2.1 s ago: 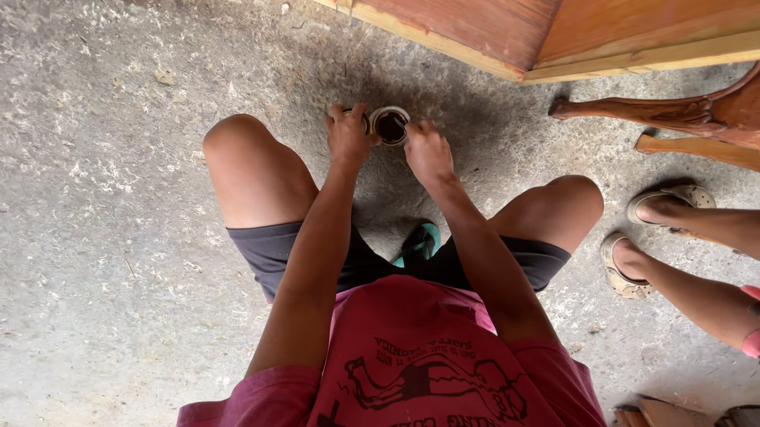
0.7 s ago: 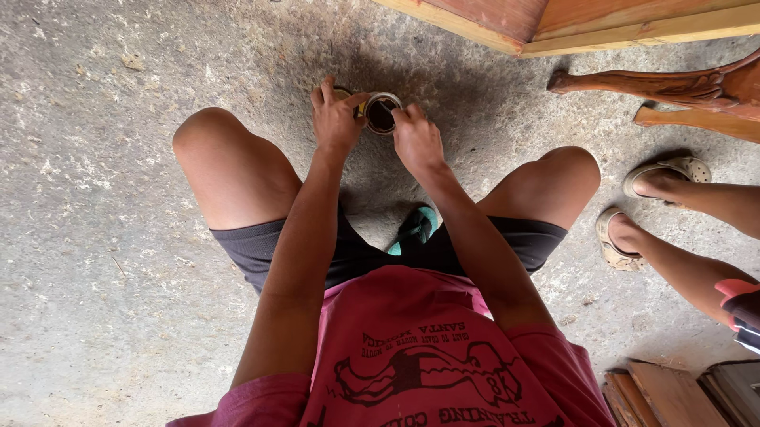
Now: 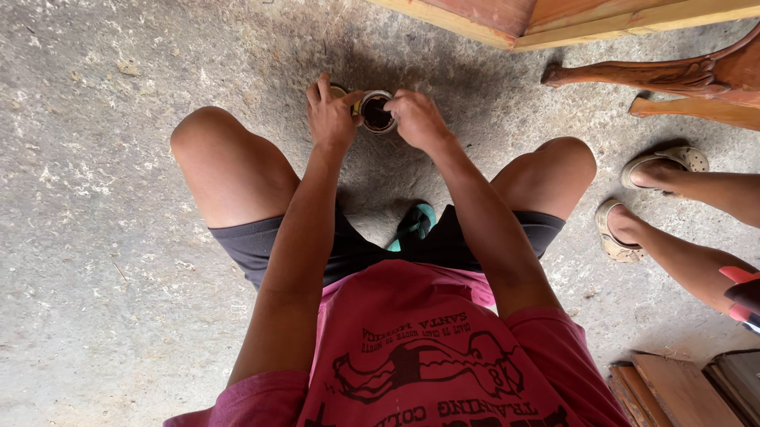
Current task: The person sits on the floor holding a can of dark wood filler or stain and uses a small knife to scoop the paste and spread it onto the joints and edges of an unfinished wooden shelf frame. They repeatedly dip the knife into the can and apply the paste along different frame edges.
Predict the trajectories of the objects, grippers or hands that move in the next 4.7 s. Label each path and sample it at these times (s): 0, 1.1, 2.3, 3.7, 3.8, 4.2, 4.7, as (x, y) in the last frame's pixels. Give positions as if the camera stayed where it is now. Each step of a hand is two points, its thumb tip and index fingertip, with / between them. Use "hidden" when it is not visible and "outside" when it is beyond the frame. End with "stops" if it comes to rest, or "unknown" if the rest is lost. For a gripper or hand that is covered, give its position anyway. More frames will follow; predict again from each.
small metal knife: (389, 110) (493, 107) (540, 132) outside outside outside outside
yellow can of wood filler: (374, 111) (382, 109) (391, 107) hidden hidden outside outside
left hand: (359, 123)/(362, 96) (374, 123)/(369, 79) (400, 130)/(410, 86) unknown
right hand: (399, 111)/(384, 105) (498, 144)/(493, 132) (532, 160)/(531, 145) outside outside outside outside

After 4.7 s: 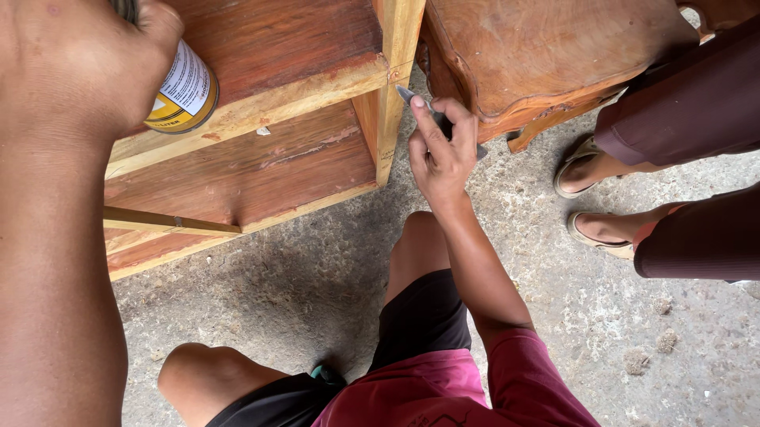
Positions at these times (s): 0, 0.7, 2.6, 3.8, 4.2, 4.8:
small metal knife: (436, 116) (437, 109) (433, 110) (423, 102) (432, 105) (422, 102)
left hand: (147, 30)/(131, 22) (140, 82)/(140, 41) unknown
right hand: (426, 126)/(418, 98) (427, 122)/(413, 92) (425, 123)/(414, 94) (414, 112)/(403, 88) (421, 116)/(409, 87) (418, 118)/(407, 91)

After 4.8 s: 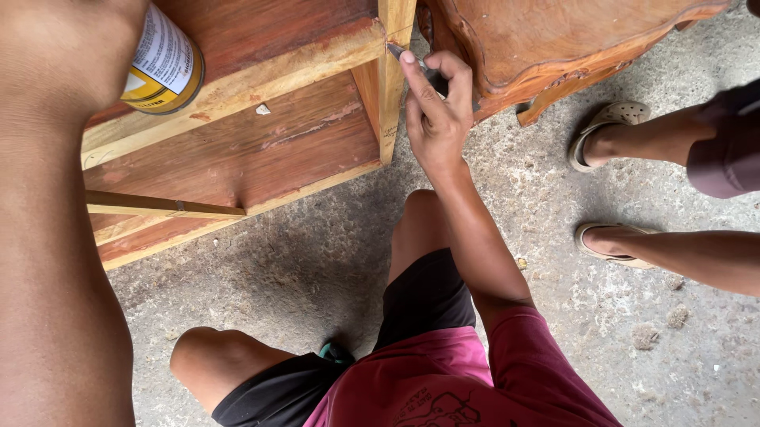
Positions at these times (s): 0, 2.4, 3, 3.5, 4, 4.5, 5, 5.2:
small metal knife: (425, 71) (426, 68) (427, 61) (432, 76) (424, 69) (429, 72) (430, 65) (406, 113)
yellow can of wood filler: (156, 62) (164, 60) (164, 62) (159, 58) (160, 57) (163, 57) (166, 55) (167, 50)
left hand: (120, 16)/outside outside outside outside outside outside outside outside
right hand: (421, 90)/(408, 59) (429, 88)/(408, 53) (422, 78)/(409, 49) (427, 93)/(408, 59) (415, 80)/(405, 51) (423, 90)/(411, 56) (433, 87)/(416, 51) (409, 117)/(393, 92)

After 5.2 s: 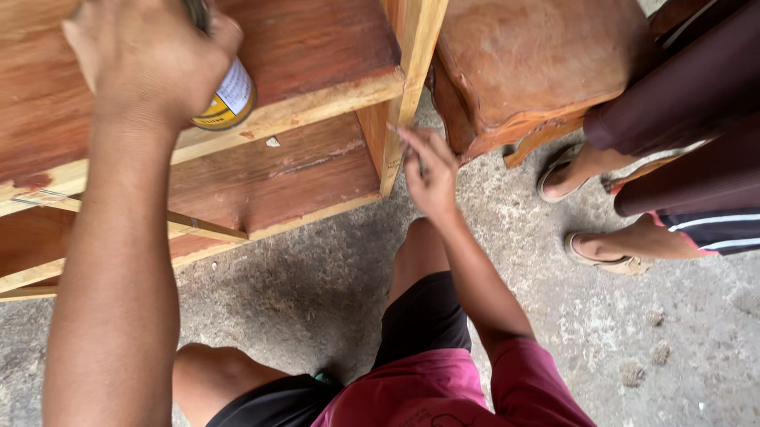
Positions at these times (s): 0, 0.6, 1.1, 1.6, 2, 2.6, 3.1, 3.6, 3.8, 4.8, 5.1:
small metal knife: (412, 149) (326, 247) (328, 246) (312, 288) (328, 253) (332, 230) (339, 243) (353, 272) (334, 288) (335, 292) (351, 287)
yellow can of wood filler: (220, 85) (229, 72) (156, 78) (144, 117) (144, 112) (138, 156) (312, 283) (316, 288) (321, 286) (332, 281) (335, 285)
round metal can lid: (192, 12) outside (163, 23) (103, 59) (99, 54) (85, 169) (308, 282) (288, 278) (291, 284) (311, 281) (312, 285)
left hand: (206, 29)/(192, 16) outside (158, 44)/(128, 41) (129, 81)/(87, 52) (121, 76)/(69, 38) (165, 184)/(59, 157) (326, 280)/(298, 266) (308, 268)/(279, 271) (304, 270)/(278, 276) (318, 271)/(313, 272) (322, 275)/(321, 274)
right hand: (414, 153)/(402, 131) (330, 254)/(322, 237) (333, 256)/(324, 237) (319, 299)/(314, 283) (333, 266)/(330, 248) (339, 247)/(338, 226) (352, 257)/(347, 243) (366, 277)/(357, 270) (355, 290)/(341, 284) (350, 302)/(343, 294) (369, 293)/(365, 287)

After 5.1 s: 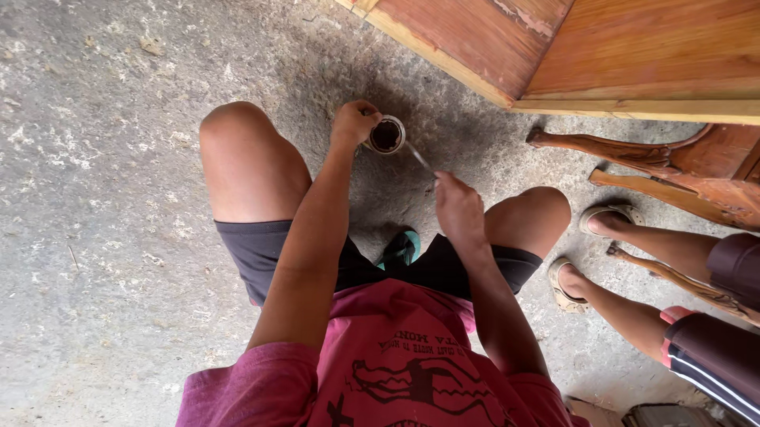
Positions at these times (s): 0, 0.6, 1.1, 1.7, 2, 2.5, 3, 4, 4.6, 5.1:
small metal knife: (424, 161) (436, 162) (408, 140) (422, 169) (419, 146) (409, 139) (408, 139) (432, 130) (508, 149) (537, 190)
yellow can of wood filler: (384, 134) (380, 135) (388, 137) (393, 135) (390, 132) (395, 136) (392, 138) (390, 139) (381, 132) (400, 125)
left hand: (381, 115)/(378, 112) (375, 118)/(374, 115) (383, 120)/(375, 114) (384, 117)/(378, 110) (378, 112)/(372, 106) (390, 119)/(381, 117) (386, 122)/(378, 119) (385, 120)/(375, 116) (388, 162)/(397, 125) (409, 141)/(413, 99)
right hand: (436, 183)/(436, 173) (446, 166)/(455, 158) (408, 141)/(408, 131) (426, 177)/(423, 169) (425, 150)/(423, 140) (413, 140)/(412, 131) (407, 137)/(405, 128) (455, 123)/(449, 120) (516, 181)/(519, 168) (526, 197)/(528, 189)

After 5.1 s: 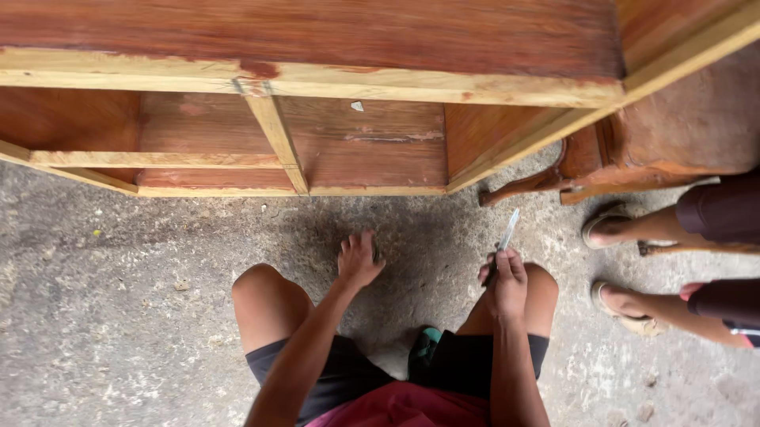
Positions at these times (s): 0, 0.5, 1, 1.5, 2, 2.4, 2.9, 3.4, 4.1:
small metal knife: (503, 246) (563, 176) (679, 65) (681, 47) (703, 63) (704, 57) (710, 72) (707, 52) (705, 51)
yellow can of wood filler: (372, 253) (417, 74) (431, 26) (424, 31) stops
round metal can lid: hidden (384, 26) outside outside stops
left hand: (385, 260)/(372, 230) (436, 67)/outside outside outside outside stops
right hand: (498, 256)/(496, 248) (556, 184)/(569, 170) (664, 86)/(693, 57) (653, 67)/(689, 40) (673, 80)/(723, 49) (670, 72)/(723, 34) (673, 77)/(727, 37) (675, 71)/(725, 29) (670, 71)/(721, 30)

